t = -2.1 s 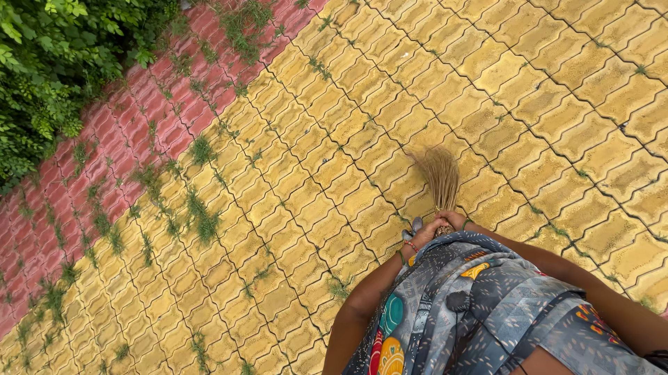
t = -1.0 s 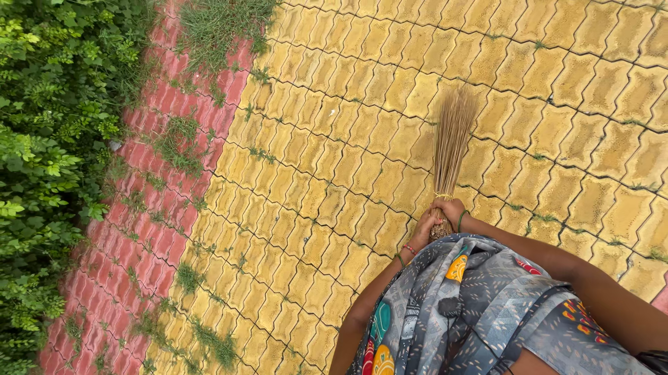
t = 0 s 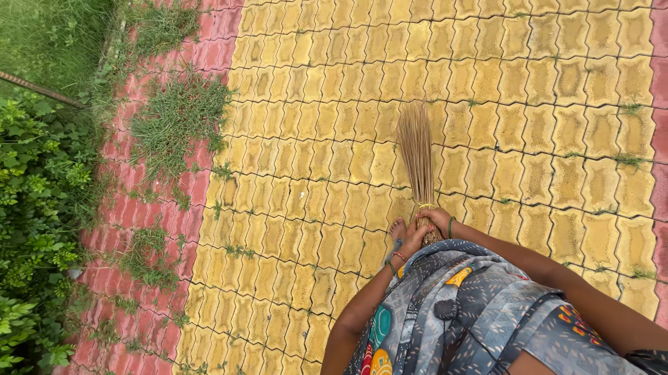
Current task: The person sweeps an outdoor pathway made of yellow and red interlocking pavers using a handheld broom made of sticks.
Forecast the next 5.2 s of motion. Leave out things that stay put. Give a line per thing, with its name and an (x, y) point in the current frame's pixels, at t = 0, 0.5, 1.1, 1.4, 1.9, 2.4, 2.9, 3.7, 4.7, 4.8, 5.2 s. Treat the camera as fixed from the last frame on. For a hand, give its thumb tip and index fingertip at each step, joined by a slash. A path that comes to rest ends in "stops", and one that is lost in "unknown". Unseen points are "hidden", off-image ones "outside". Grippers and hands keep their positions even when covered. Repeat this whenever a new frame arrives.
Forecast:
stick broom: (420, 170) (441, 135) (452, 112) (481, 46) (506, 63) (497, 20) outside outside outside outside outside
left hand: (433, 221)/(432, 210) (424, 181)/(428, 174) (450, 133)/(455, 139) (462, 106)/(458, 98) (504, 81)/(502, 86) (509, 58)/(493, 55) (521, 12)/(526, 13) outside outside outside outside
right hand: (415, 212)/(414, 217) (419, 171)/(418, 178) (432, 135)/(429, 140) (451, 97)/(453, 106) (481, 88)/(476, 94) (486, 57)/(481, 64) outside/(506, 4) outside outside outside outside

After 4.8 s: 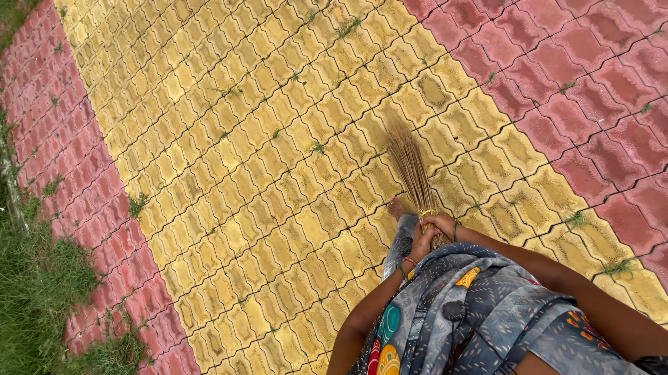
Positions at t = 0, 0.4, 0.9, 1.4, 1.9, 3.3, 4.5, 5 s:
stick broom: (414, 181) (432, 125) (386, 122) (409, 68) (429, 52) outside outside outside
left hand: (437, 223)/(431, 214) (423, 166)/(424, 160) (397, 144)/(402, 144) (398, 128)/(398, 120) (424, 80)/(425, 80) outside/(403, 5) outside outside
right hand: (417, 218)/(416, 222) (414, 157)/(413, 163) (383, 148)/(380, 152) (390, 116)/(395, 122) (411, 81)/(413, 91) outside outside outside

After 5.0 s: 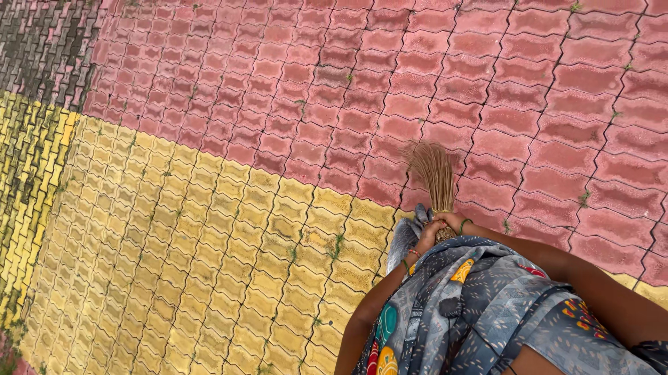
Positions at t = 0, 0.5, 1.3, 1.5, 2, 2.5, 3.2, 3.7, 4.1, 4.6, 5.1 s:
stick broom: (438, 186) (418, 103) (402, 72) (392, 88) (442, 30) (440, 32) outside outside outside outside outside
left hand: (446, 217)/(451, 212) (423, 168)/(419, 156) (396, 127)/(398, 118) (398, 124)/(402, 118) (412, 91)/(414, 81) (433, 56)/(440, 61) (455, 17)/(457, 20) outside outside outside outside
right hand: (429, 213)/(430, 219) (406, 158)/(409, 160) (387, 118)/(387, 123) (386, 121)/(386, 127) (407, 79)/(408, 85) (419, 63)/(418, 70) (440, 13)/(436, 20) outside outside outside outside

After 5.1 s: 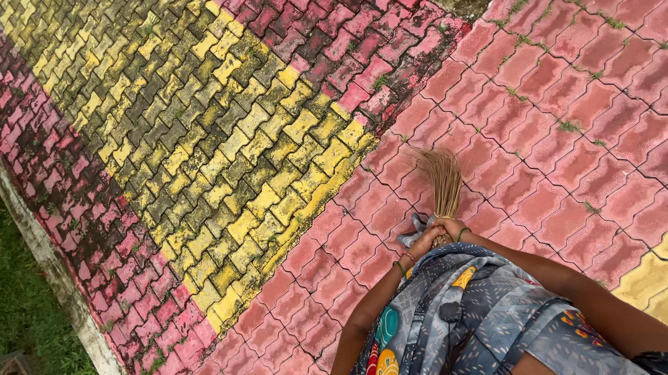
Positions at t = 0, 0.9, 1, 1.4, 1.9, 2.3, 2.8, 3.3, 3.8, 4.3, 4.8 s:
stick broom: (446, 192) (525, 156) (543, 126) (518, 109) (582, 79) (584, 131) outside outside outside outside outside
left hand: (447, 224)/(454, 219) (494, 186)/(500, 183) (500, 174)/(504, 175) (518, 130)/(519, 140) (531, 119)/(530, 110) (564, 137)/(563, 149) (641, 129)/(645, 122) outside outside outside outside
right hand: (430, 216)/(427, 221) (489, 174)/(484, 178) (495, 158)/(488, 161) (494, 125)/(483, 127) (526, 108)/(518, 111) (541, 134)/(530, 134) (639, 109)/(626, 111) outside outside outside outside

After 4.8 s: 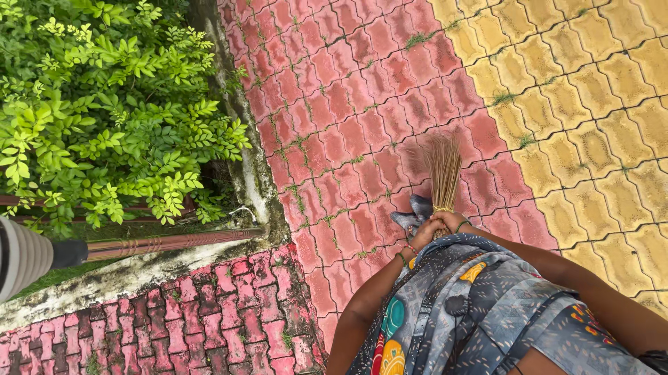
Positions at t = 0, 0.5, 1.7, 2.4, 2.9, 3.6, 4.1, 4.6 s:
stick broom: (444, 181) (414, 114) (397, 65) (344, 33) outside outside outside outside
left hand: (447, 219)/(453, 224) (438, 166)/(430, 158) (408, 77)/(414, 86) (365, 48)/(359, 49) (363, 1)/(362, 3) outside outside outside
right hand: (430, 215)/(430, 219) (418, 162)/(419, 166) (390, 90)/(388, 96) (352, 62)/(354, 70) (355, 6)/(357, 12) outside outside outside

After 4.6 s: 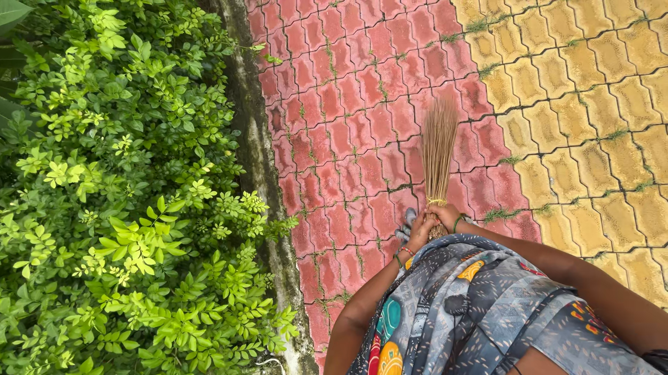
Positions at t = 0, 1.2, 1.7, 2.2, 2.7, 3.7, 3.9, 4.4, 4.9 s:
stick broom: (437, 165) (363, 79) (388, 47) (325, 21) outside outside outside outside outside
left hand: (439, 217)/(440, 207) (388, 119)/(382, 114) (391, 78)/(390, 76) (343, 41)/(343, 42) (345, 18)/(343, 17) outside outside outside outside
right hand: (425, 204)/(422, 207) (372, 117)/(373, 120) (381, 76)/(380, 82) (335, 49)/(334, 56) (337, 17)/(338, 21) outside outside outside outside

